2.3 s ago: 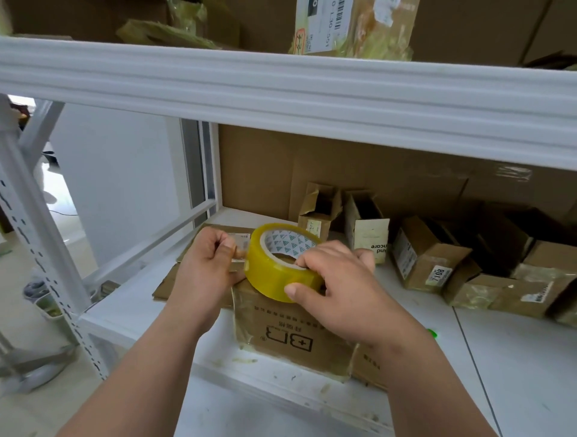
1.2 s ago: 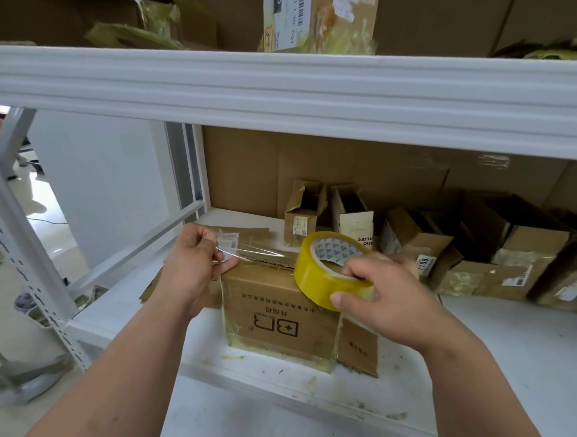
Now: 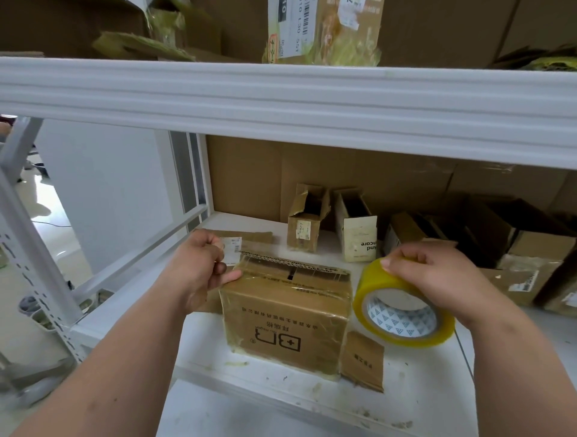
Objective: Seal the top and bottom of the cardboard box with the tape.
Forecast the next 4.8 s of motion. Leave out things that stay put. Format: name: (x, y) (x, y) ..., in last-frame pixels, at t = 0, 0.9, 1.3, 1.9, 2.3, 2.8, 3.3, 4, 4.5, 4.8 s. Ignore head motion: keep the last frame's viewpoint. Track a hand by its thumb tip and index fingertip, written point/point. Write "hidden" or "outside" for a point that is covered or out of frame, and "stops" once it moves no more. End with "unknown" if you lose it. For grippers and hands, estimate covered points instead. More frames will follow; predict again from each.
yellow tape roll: (403, 306) (405, 297) (397, 306) (392, 319) (390, 333) (387, 335) (380, 332) (368, 339) (378, 339) (381, 334)
brown cardboard box with printed logo: (285, 314) (285, 314) (285, 314) (285, 314) (285, 314) (285, 314) (292, 323) (289, 324) (298, 323) (300, 324)
left hand: (218, 254)/(224, 247) (223, 241)/(231, 243) (220, 242)/(229, 245) (220, 264)/(227, 262) (219, 290)/(223, 291) (227, 292)/(229, 292) (268, 280)/(240, 281) (251, 282)/(249, 284) (301, 291)/(281, 261) (323, 331)/(283, 266)
right hand: (377, 257)/(379, 269) (377, 251)/(379, 263) (367, 267)/(375, 279) (361, 278)/(368, 288) (360, 297)/(370, 306) (358, 301)/(366, 308) (367, 291)/(364, 296) (323, 292)/(327, 280) (329, 304)/(330, 282) (347, 307)/(354, 289)

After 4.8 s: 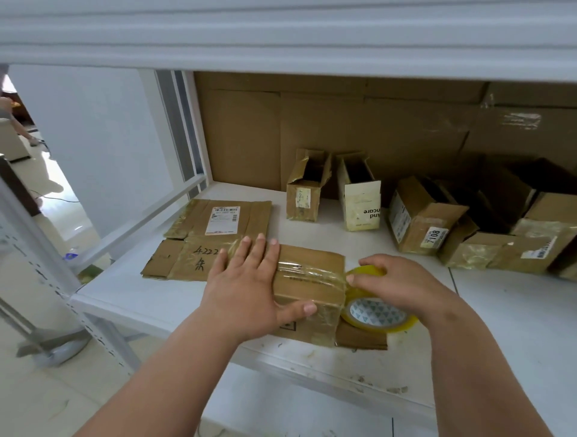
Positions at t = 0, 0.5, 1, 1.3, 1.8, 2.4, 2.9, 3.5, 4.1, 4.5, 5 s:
yellow tape roll: (379, 303) (384, 332) (334, 325) (336, 329) (349, 355) (344, 347) stops
brown cardboard box with printed logo: (290, 293) (314, 267) (300, 260) (301, 261) (305, 260) (313, 255) stops
green utility knife: (404, 300) (404, 300) (404, 300) (404, 300) (404, 300) (394, 304) (375, 282) (343, 291) (340, 292) (372, 292) (403, 302)
left hand: (315, 300)/(276, 234) (321, 277)/(328, 249) (288, 285)/(310, 256) (296, 272)/(314, 251) (301, 269)/(317, 246) (328, 284)/(288, 246) (333, 295)/(328, 302) (330, 300)/(334, 305) (327, 298)/(333, 305) stops
right hand: (343, 275)/(352, 257) (384, 313)/(367, 294) (341, 331)/(333, 311) (340, 330)/(330, 327) (348, 333)/(338, 342) (419, 323)/(400, 285) (380, 283)/(366, 273) (346, 286)/(335, 284) (342, 284)/(335, 289) (372, 287)/(370, 295) (387, 294)/(386, 268)

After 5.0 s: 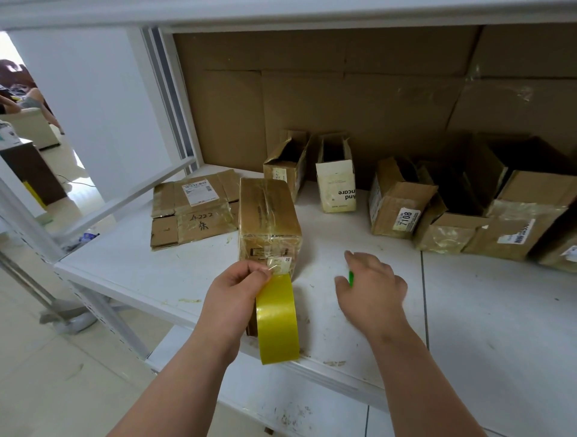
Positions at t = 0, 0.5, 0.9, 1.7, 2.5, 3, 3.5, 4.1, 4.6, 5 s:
yellow tape roll: (278, 319) (279, 323) (267, 299) (257, 292) (337, 286) (347, 259) (314, 228) (308, 233) (296, 230) (287, 233)
brown cardboard box with printed logo: (270, 229) (268, 228) (267, 225) (232, 212) stops
left hand: (265, 269)/(272, 276) (266, 269)/(270, 277) (269, 250)/(274, 261) (232, 242)/(242, 252) (232, 192)/(241, 201) (262, 199)/(275, 204) (209, 197)/(223, 204) (190, 207)/(188, 193) (211, 204)/(215, 201) (199, 223)/(202, 215)
right hand: (340, 272)/(345, 248) (283, 241)/(284, 220) (285, 248)/(281, 221) (283, 274)/(285, 268) (347, 254)/(356, 279) (333, 229)/(346, 242) (307, 191)/(315, 209) (289, 204)/(304, 217) (278, 205)/(292, 215) (270, 209)/(283, 220)

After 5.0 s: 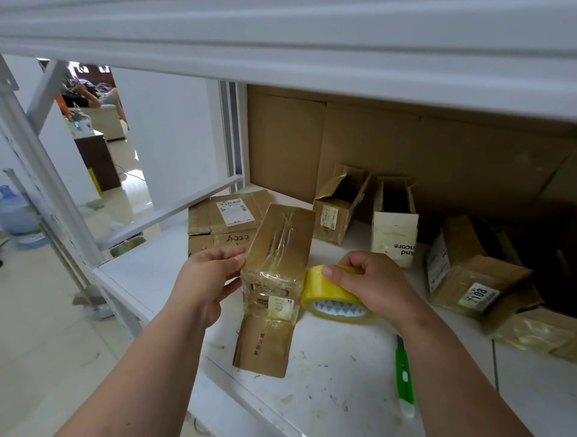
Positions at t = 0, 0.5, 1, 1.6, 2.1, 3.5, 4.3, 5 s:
yellow tape roll: (337, 295) (339, 296) (333, 290) (346, 288) (345, 287) (340, 297) (336, 301) (351, 323)
brown cardboard box with printed logo: (278, 266) (278, 266) (278, 266) (278, 266) (278, 266) (278, 266) (288, 262) (295, 265)
left hand: (241, 261)/(245, 253) (236, 246)/(243, 252) (223, 246)/(231, 250) (233, 248)/(239, 252) (226, 256)/(233, 254) (222, 235)/(230, 217) (306, 263)/(276, 230) (302, 267)/(288, 238)
right hand: (322, 264)/(335, 276) (321, 262)/(333, 273) (311, 257)/(322, 263) (321, 260)/(334, 269) (327, 255)/(331, 263) (325, 264)/(330, 255) (323, 271)/(331, 280) (355, 299)/(350, 306)

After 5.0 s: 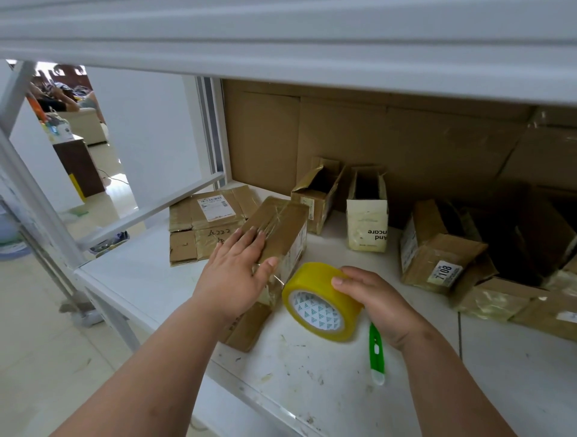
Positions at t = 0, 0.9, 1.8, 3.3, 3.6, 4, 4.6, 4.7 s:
yellow tape roll: (322, 302) (334, 318) (339, 319) (327, 316) stops
green utility knife: (376, 351) (376, 351) (390, 310) (302, 271) (298, 273) (299, 271) (343, 281) (342, 282)
left hand: (276, 253)/(264, 227) (280, 273)/(272, 261) (318, 286)/(274, 246) (299, 284)/(266, 244) (300, 284)/(267, 243) (299, 286)/(268, 244) stops
right hand: (325, 279)/(321, 286) (338, 297)/(330, 304) (381, 311)/(394, 314) (300, 260)/(292, 259) (297, 263)/(289, 261) (299, 260)/(289, 259) (347, 287)/(340, 281) (346, 285)/(343, 283)

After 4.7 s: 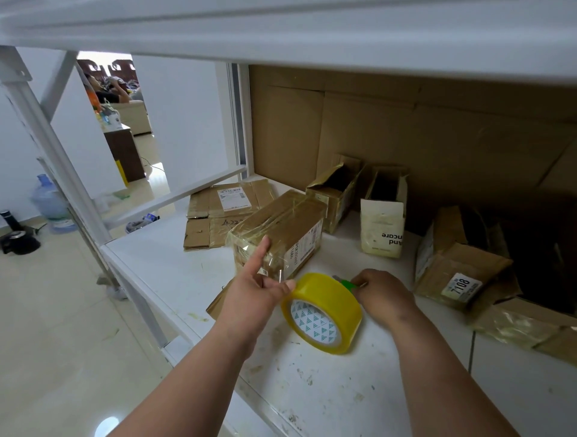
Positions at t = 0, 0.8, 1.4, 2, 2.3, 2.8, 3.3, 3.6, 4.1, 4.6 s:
yellow tape roll: (321, 313) (320, 323) (319, 328) (318, 333) (325, 334) (321, 309) (305, 301) (309, 288) (290, 262) (291, 258)
brown cardboard box with printed logo: (277, 240) (277, 240) (277, 240) (280, 245) (277, 240) (276, 237) (276, 236) (270, 240) (263, 237) (262, 237)
green utility knife: (347, 285) hidden hidden hidden hidden hidden hidden (385, 328) stops
left hand: (294, 284)/(270, 236) (301, 285)/(279, 237) (291, 301)/(263, 232) (285, 271)/(288, 227) (278, 248)/(265, 224) (276, 253)/(254, 232) (282, 255)/(256, 235) (260, 254)/(257, 227) (242, 240)/(246, 224) (231, 237)/(237, 216)
right hand: (352, 288)/(350, 286) (302, 279)/(298, 275) (295, 293)/(287, 280) (294, 284)/(293, 292) (312, 286)/(305, 286) (317, 260)/(319, 270) (304, 255)/(305, 263) (292, 247)/(312, 247) (263, 252)/(300, 240) (266, 251)/(298, 238)

